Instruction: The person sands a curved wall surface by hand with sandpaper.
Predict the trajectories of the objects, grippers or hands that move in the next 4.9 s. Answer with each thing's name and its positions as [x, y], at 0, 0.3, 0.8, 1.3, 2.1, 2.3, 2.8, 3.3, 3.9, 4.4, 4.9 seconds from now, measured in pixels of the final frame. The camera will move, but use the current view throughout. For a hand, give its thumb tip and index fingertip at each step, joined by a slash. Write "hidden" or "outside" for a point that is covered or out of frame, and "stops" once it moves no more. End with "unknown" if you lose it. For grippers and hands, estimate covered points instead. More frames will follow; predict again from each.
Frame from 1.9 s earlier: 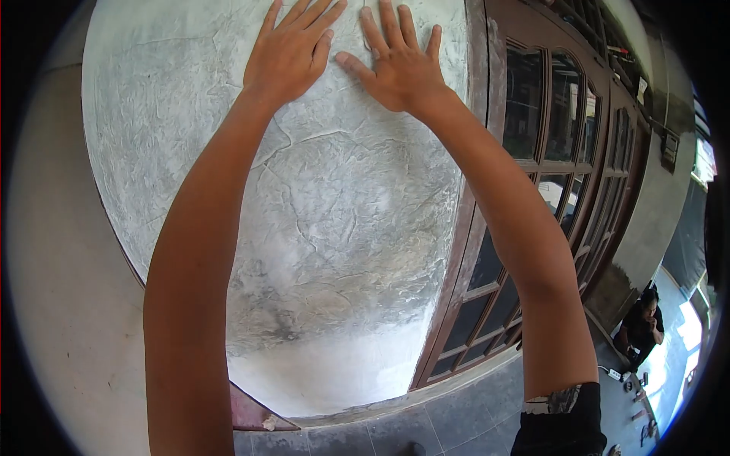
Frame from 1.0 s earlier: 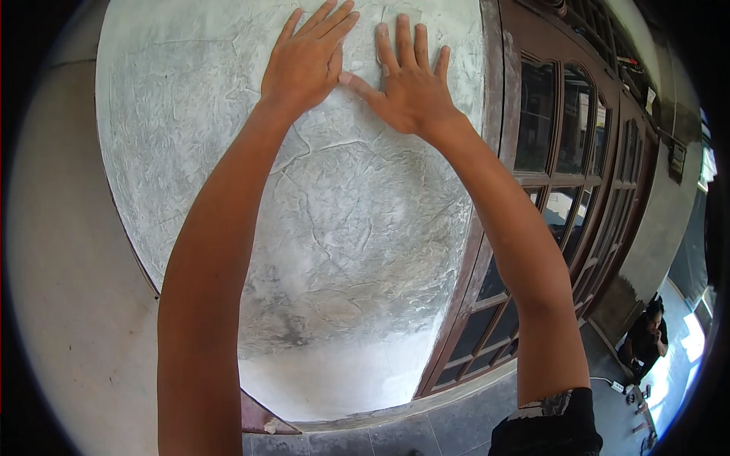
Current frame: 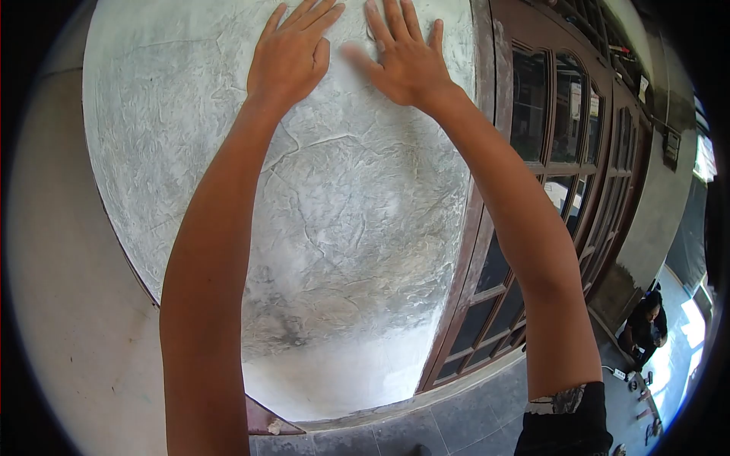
pale green-grey sandpaper piece: [386, 18] [384, 28] [382, 52] [381, 79] [383, 64] [387, 27] [366, 87] [387, 24] hidden hidden hidden
left hand: [314, 36]/[334, 5] [312, 37]/[331, 5] [316, 42]/[332, 6] [319, 39]/[336, 5] [321, 36]/[337, 3] [323, 37]/[337, 6] [325, 37]/[333, 8] [331, 32]/[334, 7] [387, 27]/outside [422, 83]/[419, 45] [428, 63]/[419, 22]
right hand: [341, 57]/[371, 4] [347, 90]/[367, 29] unknown

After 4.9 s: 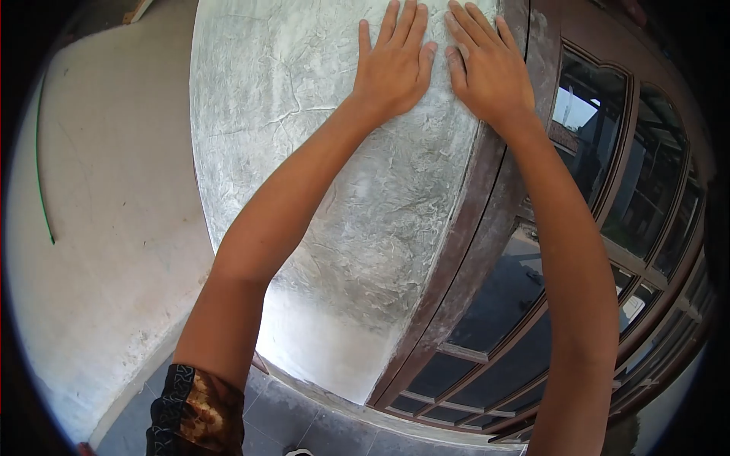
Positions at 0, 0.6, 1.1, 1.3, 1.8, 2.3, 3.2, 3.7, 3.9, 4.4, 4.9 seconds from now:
pale green-grey sandpaper piece: hidden hidden [408, 54] [406, 53] [402, 52] [398, 50] hidden hidden [404, 25] hidden hidden
left hand: [432, 51]/[422, 8] [426, 19]/outside [435, 88]/[433, 43] outside [425, 36]/outside [418, 78]/[423, 36] [429, 5]/outside [433, 24]/outside [429, 62]/[426, 19] outside [429, 49]/[428, 6]
right hand: [453, 48]/[453, 18] [460, 51]/[453, 22] [458, 55]/[451, 23] [456, 56]/[451, 24] [457, 58]/[450, 25] [455, 51]/[451, 18] [451, 54]/[446, 16] [462, 61]/[447, 22] stops

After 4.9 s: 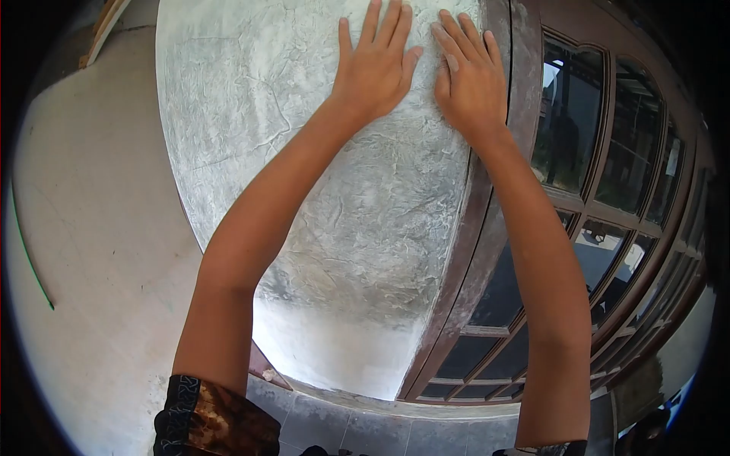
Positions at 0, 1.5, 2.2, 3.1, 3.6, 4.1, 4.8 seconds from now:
left hand: [416, 51]/[411, 6] [405, 35]/outside [401, 14]/outside [417, 92]/[407, 39] [408, 70]/[408, 29] [395, 26]/outside [406, 34]/outside

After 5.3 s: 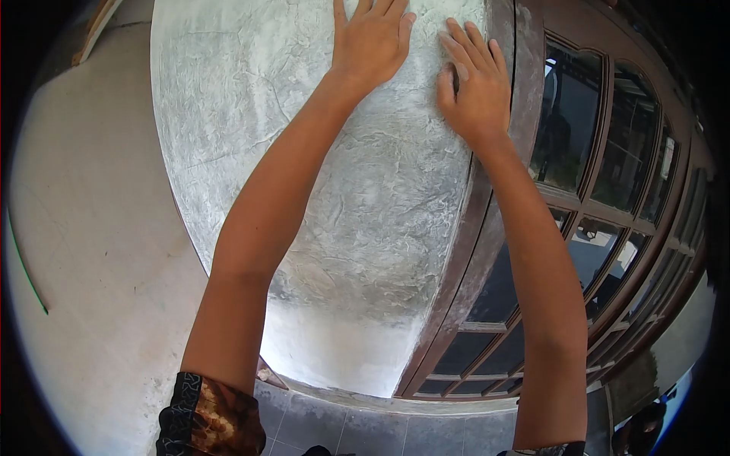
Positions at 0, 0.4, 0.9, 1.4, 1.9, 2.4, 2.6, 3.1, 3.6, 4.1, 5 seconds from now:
pale green-grey sandpaper piece: hidden hidden [396, 56] [395, 40] [395, 34] [395, 28] [388, 23] [389, 43] [389, 65] [394, 28] [389, 38]
left hand: [405, 17]/outside [403, 22]/outside [411, 75]/[420, 39] [406, 70]/[421, 36] [394, 20]/outside [413, 55]/[420, 20] [403, 46]/[411, 11] [408, 31]/outside [406, 81]/[410, 48] [415, 47]/[413, 17] [413, 58]/[411, 26]

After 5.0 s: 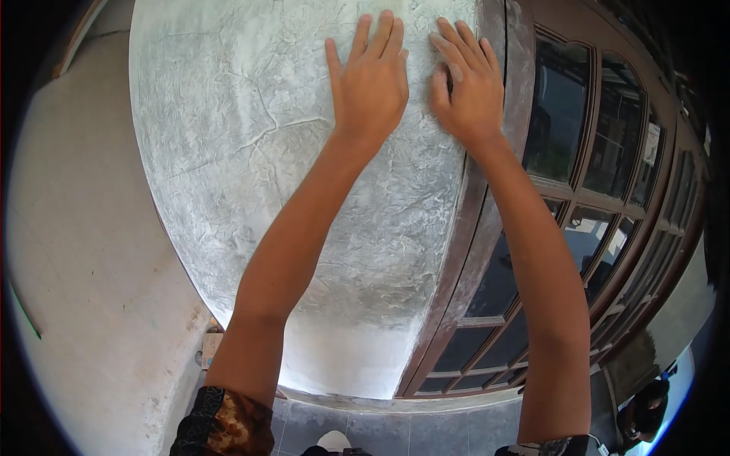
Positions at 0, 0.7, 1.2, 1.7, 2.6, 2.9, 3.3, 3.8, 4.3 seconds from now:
pale green-grey sandpaper piece: [380, 33] [380, 13] [381, 74] [382, 27] [377, 24] [380, 17] [385, 9] [413, 39] [401, 42]
left hand: [404, 53]/[402, 21] [404, 31]/[401, 2] [395, 110]/[394, 79] [402, 50]/[399, 21] [400, 44]/[398, 14] [398, 24]/outside [404, 34]/[403, 7] [430, 59]/[428, 31] [350, 29]/outside
right hand: [441, 69]/[431, 34] [440, 72]/[430, 38] [442, 71]/[431, 38] [440, 73]/[432, 42] [440, 76]/[432, 45] [439, 75]/[433, 44] [440, 76]/[433, 45] [434, 77]/[437, 25] [408, 77]/[396, 42]

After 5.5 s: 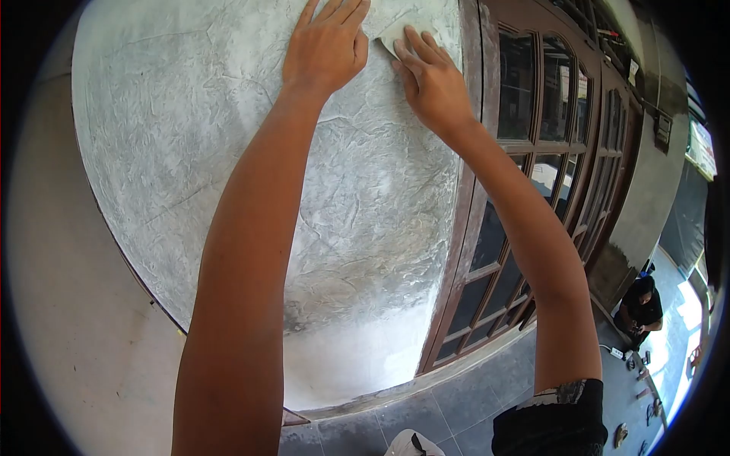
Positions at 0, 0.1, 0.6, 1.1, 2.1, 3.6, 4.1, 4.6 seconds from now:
pale green-grey sandpaper piece: [400, 42] [398, 55] [394, 4] [391, 29] [388, 5] [400, 9] [399, 17] [387, 73]
right hand: [395, 63]/[391, 43] [400, 78]/[396, 57] [399, 18]/[397, 1] [390, 51]/[388, 31] [395, 26]/[390, 10] [407, 33]/[398, 13] [404, 40]/[398, 21] [400, 89]/[387, 76]

